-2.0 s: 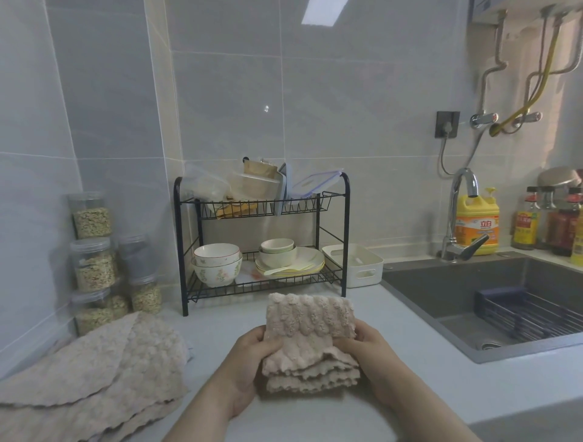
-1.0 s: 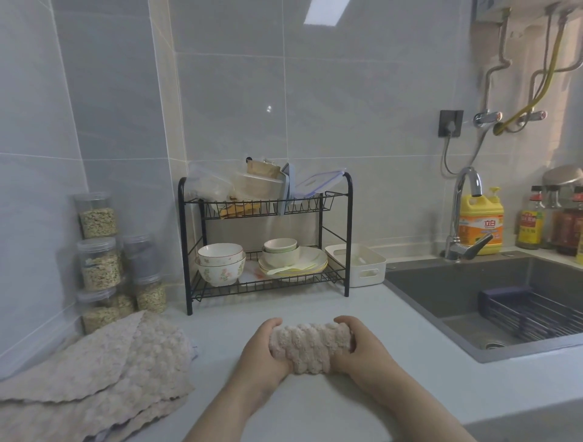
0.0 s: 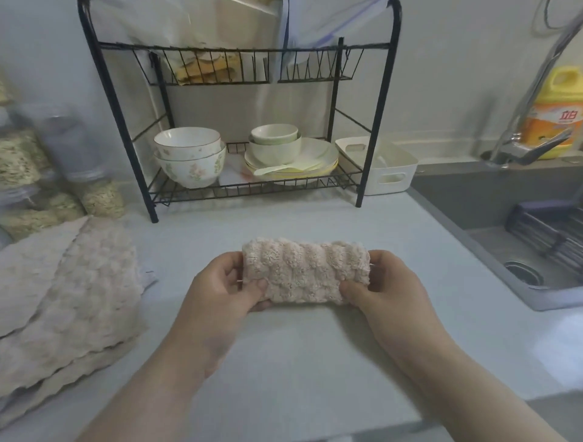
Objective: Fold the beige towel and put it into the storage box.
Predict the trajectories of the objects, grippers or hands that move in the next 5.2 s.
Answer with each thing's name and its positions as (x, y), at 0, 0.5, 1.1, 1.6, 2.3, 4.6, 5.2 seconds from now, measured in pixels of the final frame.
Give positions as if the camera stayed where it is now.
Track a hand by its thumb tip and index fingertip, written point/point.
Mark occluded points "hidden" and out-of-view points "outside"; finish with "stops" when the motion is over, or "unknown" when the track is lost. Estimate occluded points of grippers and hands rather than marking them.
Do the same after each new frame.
beige textured towel: (306, 272) (305, 280) (521, 135) hidden hidden hidden outside
left hand: (262, 280)/(266, 260) (271, 280)/(272, 254) (504, 78)/(492, 85) unknown
right hand: (341, 284)/(345, 265) (344, 281)/(345, 264) outside unknown

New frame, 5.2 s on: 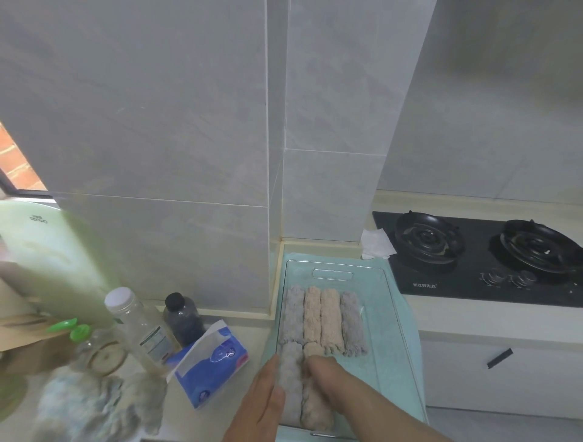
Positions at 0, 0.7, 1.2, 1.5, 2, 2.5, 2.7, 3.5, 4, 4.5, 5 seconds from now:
right hand: (304, 372)/(313, 370) (367, 262)/(359, 254) (455, 322)/(415, 285) outside unknown

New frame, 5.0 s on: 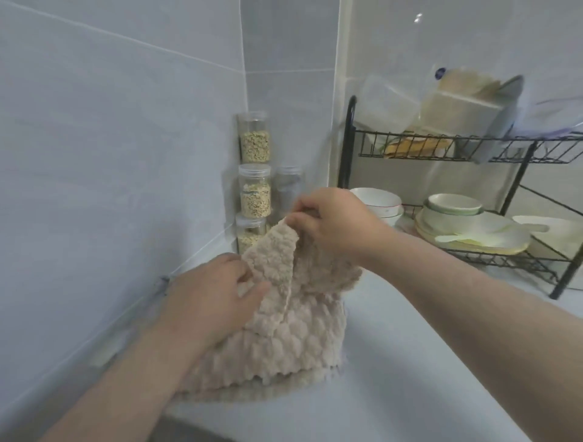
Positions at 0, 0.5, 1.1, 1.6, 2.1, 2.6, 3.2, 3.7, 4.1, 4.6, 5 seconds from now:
beige textured towel: (278, 310) (482, 399) outside (531, 427) (488, 383) (458, 374) (493, 385) (531, 430) (532, 435) outside (501, 419)
left hand: (272, 279)/(251, 281) (293, 220)/(306, 230) (464, 151)/(479, 167) (452, 408)/(432, 415) (489, 436)/(427, 333) (386, 281)/(383, 288) (400, 280)/(403, 286) (410, 407)/(419, 414) (394, 414)/(397, 428) outside/(428, 415) outside/(451, 349)
right hand: (284, 216)/(289, 226) (516, 220)/(508, 197) outside outside (582, 435)/(560, 363) (553, 314)/(536, 305) outside outside outside outside outside/(562, 394)

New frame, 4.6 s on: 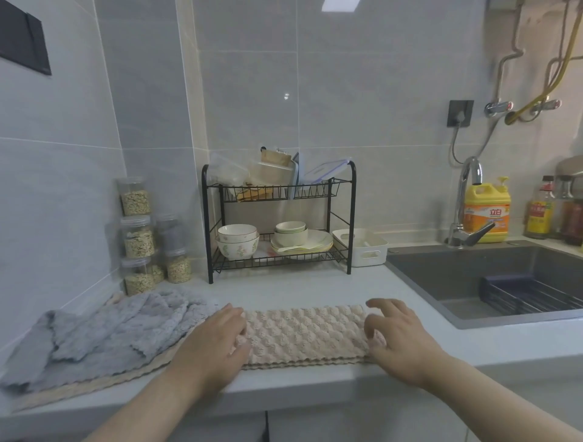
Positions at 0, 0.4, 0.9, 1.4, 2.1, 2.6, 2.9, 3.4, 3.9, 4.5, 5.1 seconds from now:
beige textured towel: (305, 335) (298, 337) (302, 336) (315, 331) (289, 336) (282, 335) (286, 329) (285, 328) (293, 333) stops
left hand: (247, 335)/(247, 338) (285, 346)/(272, 307) (286, 345)/(270, 304) (275, 336)/(270, 311) (241, 334)/(236, 343) (243, 330)/(259, 331) (270, 330)/(273, 314) (274, 339)/(271, 316) (266, 340)/(273, 314) (265, 342)/(275, 320) (272, 335)/(276, 301)
right hand: (370, 344)/(367, 340) (319, 331)/(326, 314) (352, 316)/(355, 311) (377, 297)/(379, 279) (271, 302)/(274, 286) (264, 297)/(264, 290) (306, 350)/(308, 312) (309, 336)/(316, 331) (320, 314)/(305, 306) (316, 314)/(311, 313) (295, 307)/(298, 285)

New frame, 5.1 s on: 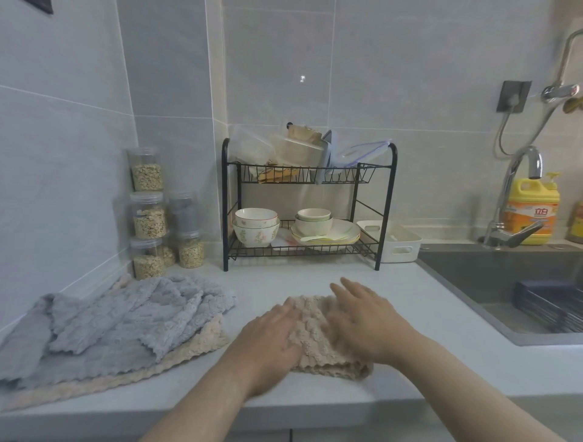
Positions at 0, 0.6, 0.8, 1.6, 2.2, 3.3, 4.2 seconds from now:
beige textured towel: (323, 337) (327, 337) (325, 343) (336, 308) (344, 304) (338, 315) (340, 308)
left hand: (302, 338)/(305, 299) (313, 333)/(308, 302) (325, 315)/(317, 278) (312, 310)/(314, 298) (313, 306)/(321, 293) (317, 328)/(316, 298) (314, 316)/(317, 298)
right hand: (329, 307)/(330, 281) (351, 325)/(359, 335) (352, 330)/(342, 303) (353, 314)/(351, 305) (369, 314)/(359, 295) (365, 329)/(362, 294) (365, 315)/(371, 300)

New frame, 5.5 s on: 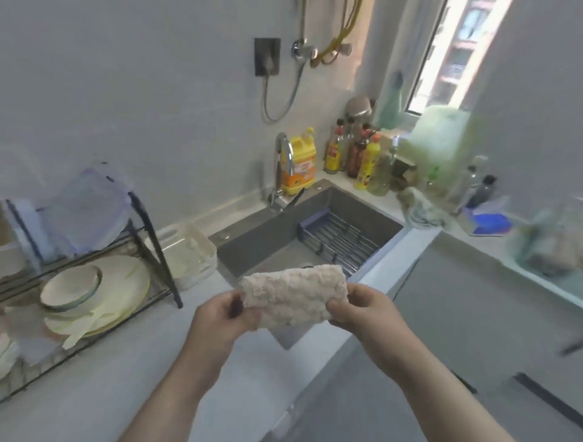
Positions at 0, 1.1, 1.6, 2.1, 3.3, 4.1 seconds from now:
beige textured towel: (293, 295) outside outside (577, 266) outside outside
left hand: (267, 317)/(269, 298) outside outside/(577, 209) (581, 213)/(571, 204) (579, 213)/(565, 206) outside
right hand: (328, 305)/(319, 291) outside outside (582, 263)/(577, 271) (580, 240)/(566, 247) outside

